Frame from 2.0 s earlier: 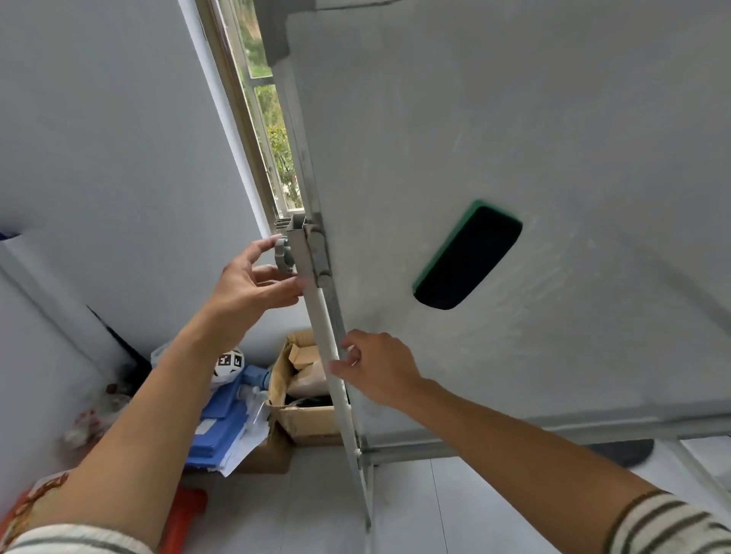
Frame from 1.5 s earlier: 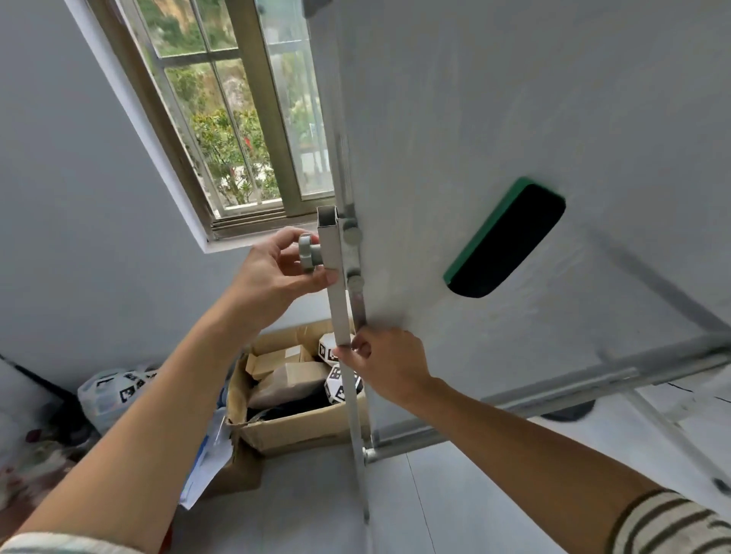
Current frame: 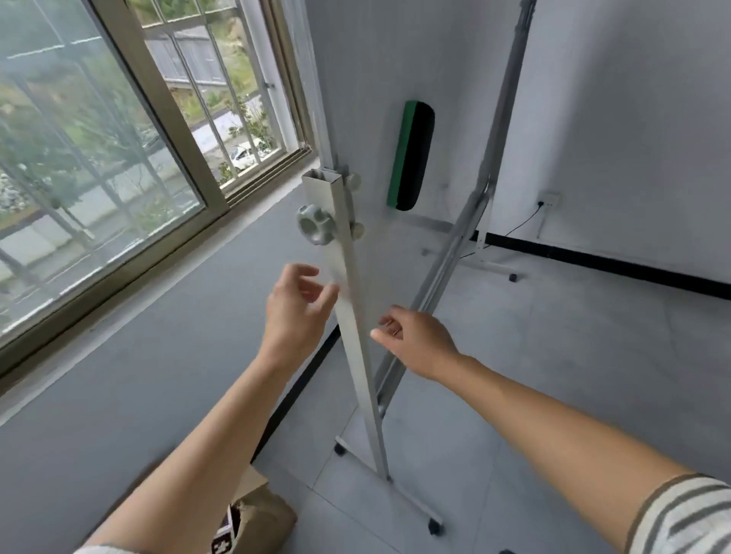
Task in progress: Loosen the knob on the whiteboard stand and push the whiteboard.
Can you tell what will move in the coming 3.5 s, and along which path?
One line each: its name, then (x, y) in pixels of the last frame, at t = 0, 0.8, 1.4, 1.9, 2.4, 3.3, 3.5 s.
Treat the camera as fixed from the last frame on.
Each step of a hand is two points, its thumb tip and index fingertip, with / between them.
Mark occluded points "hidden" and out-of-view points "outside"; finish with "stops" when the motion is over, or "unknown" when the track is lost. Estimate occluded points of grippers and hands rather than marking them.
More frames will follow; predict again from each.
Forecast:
whiteboard on wheeled stand: (428, 171) (428, 171) (428, 171) (428, 171) (428, 171) (515, 20) (538, 20)
left hand: (335, 282)/(320, 271) (537, 340)/(540, 337) (557, 194)/(559, 193) (567, 125)/(570, 123) (563, 50)/(560, 49) (539, 27)/(535, 26) (555, 26)/(554, 28)
right hand: (373, 328)/(381, 325) (686, 367)/(684, 367) (678, 218)/(677, 217) (659, 152)/(658, 153) (568, 92)/(564, 94) (522, 88)/(511, 84) (541, 89)/(528, 85)

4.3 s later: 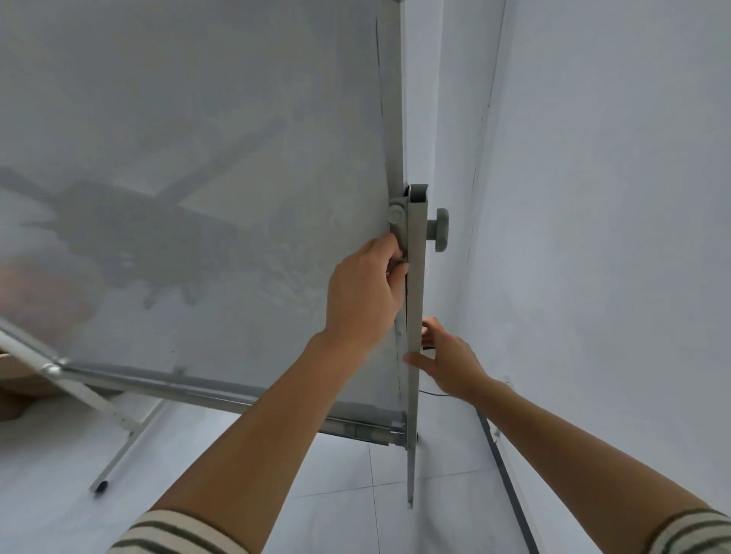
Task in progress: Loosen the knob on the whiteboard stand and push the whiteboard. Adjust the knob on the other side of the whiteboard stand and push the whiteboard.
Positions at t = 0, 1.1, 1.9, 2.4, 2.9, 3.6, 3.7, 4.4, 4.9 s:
whiteboard on wheeled stand: (171, 217) outside hidden hidden hidden hidden hidden (471, 465) (471, 465)
right hand: (401, 357)/(412, 324) outside unknown

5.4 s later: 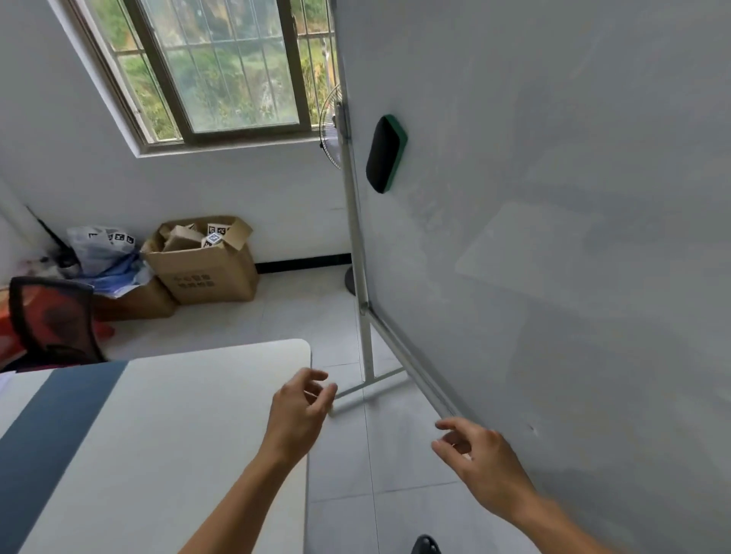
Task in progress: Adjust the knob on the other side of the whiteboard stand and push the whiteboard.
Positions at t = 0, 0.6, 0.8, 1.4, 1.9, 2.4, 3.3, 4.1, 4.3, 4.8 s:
whiteboard on wheeled stand: (571, 251) (571, 251) (520, 197) (558, 189) (591, 163) (544, 105) (551, 62) (661, 81) outside outside
left hand: (334, 383)/(330, 378) (326, 173)/(317, 175) (348, 146)/(346, 151) (430, 139)/(428, 147) (487, 129)/(485, 141) (502, 114)/(511, 115) (503, 90)/(516, 78) (584, 112)/(600, 106) (632, 124)/(651, 117) outside
right hand: (432, 445)/(432, 429) (412, 324)/(411, 312) (411, 307)/(411, 286) (453, 288)/(455, 280) (484, 247)/(488, 243) (483, 207)/(482, 207) (492, 170)/(488, 174) (552, 210)/(541, 221) (585, 229)/(578, 242) (715, 331)/(699, 343)

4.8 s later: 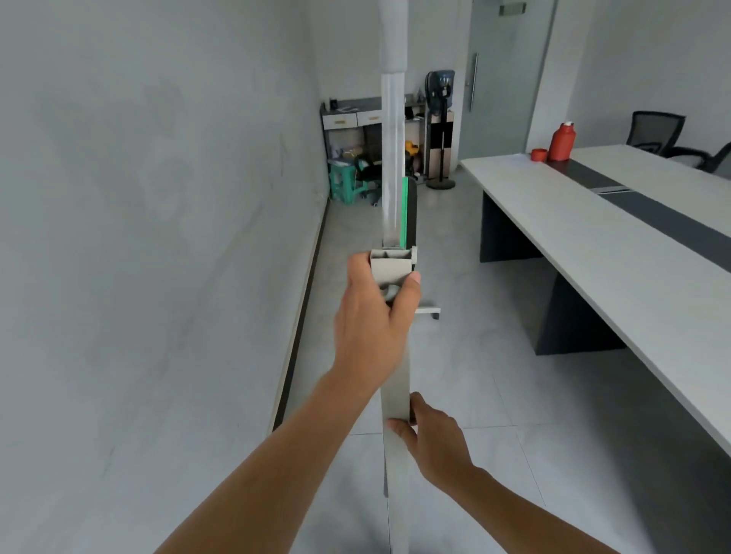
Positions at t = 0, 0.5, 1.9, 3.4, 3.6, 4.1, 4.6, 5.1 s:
whiteboard on wheeled stand: (395, 194) (395, 142) (409, 90) (431, 72) (433, 71) (436, 69) (447, 65) (456, 64)
left hand: (417, 270)/(386, 260) (402, 173)/(388, 168) (406, 104)/(403, 104) (426, 82)/(426, 84) (429, 81)/(428, 83) (430, 77)/(431, 79) (440, 74)/(441, 75) (449, 72)/(450, 73)
right hand: (389, 414)/(404, 414) (388, 283)/(399, 286) (398, 162)/(404, 168) (420, 126)/(424, 127) (423, 124)/(426, 125) (425, 117)/(427, 117) (434, 109)/(436, 110) (443, 106)/(445, 106)

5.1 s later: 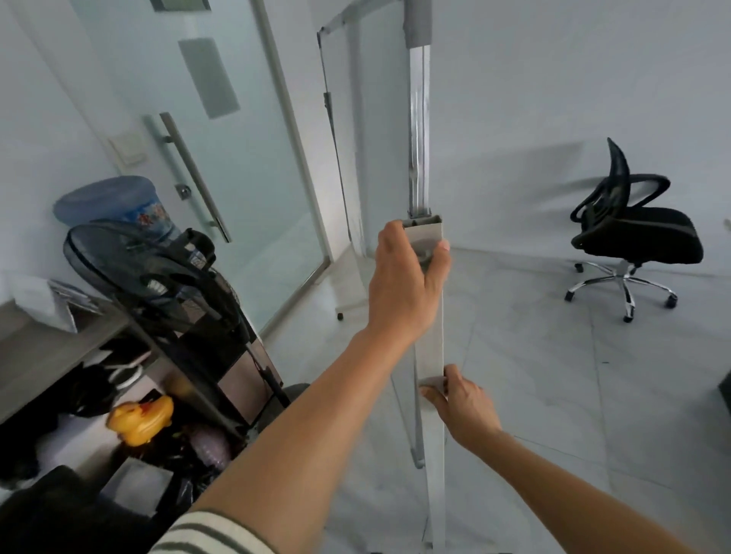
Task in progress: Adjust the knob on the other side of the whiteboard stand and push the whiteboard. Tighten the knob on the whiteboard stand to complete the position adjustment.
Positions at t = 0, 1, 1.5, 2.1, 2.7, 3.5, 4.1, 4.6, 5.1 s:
whiteboard on wheeled stand: (383, 171) (315, 143) (284, 239) (284, 239) (284, 239) (284, 239) (284, 239) (313, 133) (322, 126)
left hand: (442, 240)/(417, 240) (319, 174)/(313, 173) (322, 234)/(318, 230) (448, 350)/(450, 347) (456, 241)/(459, 238) (429, 169)/(430, 168) (374, 132)/(373, 131) (353, 107)/(351, 106) (363, 97)/(363, 101)
right hand: (423, 385)/(446, 386) (332, 284)/(346, 284) (358, 306)/(362, 299) (577, 363)/(576, 362) (564, 241)/(563, 240) (494, 164)/(493, 164) (405, 143)/(405, 142) (357, 139)/(346, 137) (370, 136)/(361, 134)

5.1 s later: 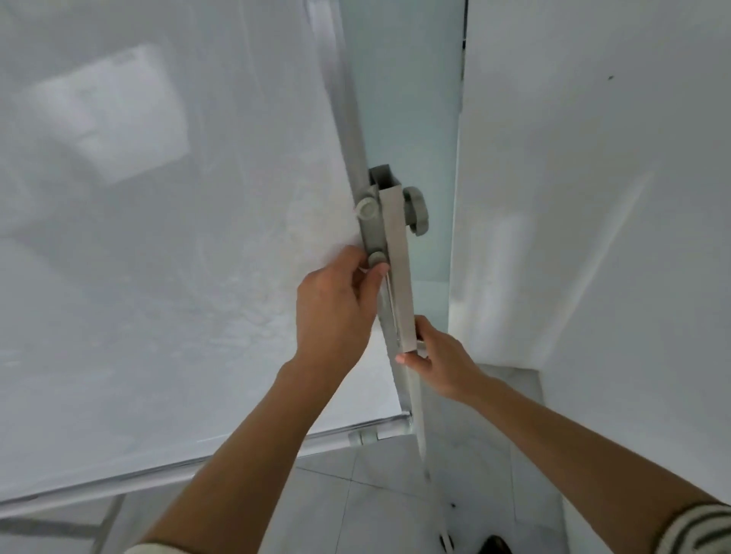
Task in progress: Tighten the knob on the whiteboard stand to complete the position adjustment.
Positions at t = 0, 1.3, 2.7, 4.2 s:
whiteboard on wheeled stand: (148, 251) outside outside outside
right hand: (396, 355)/(399, 322) outside outside outside

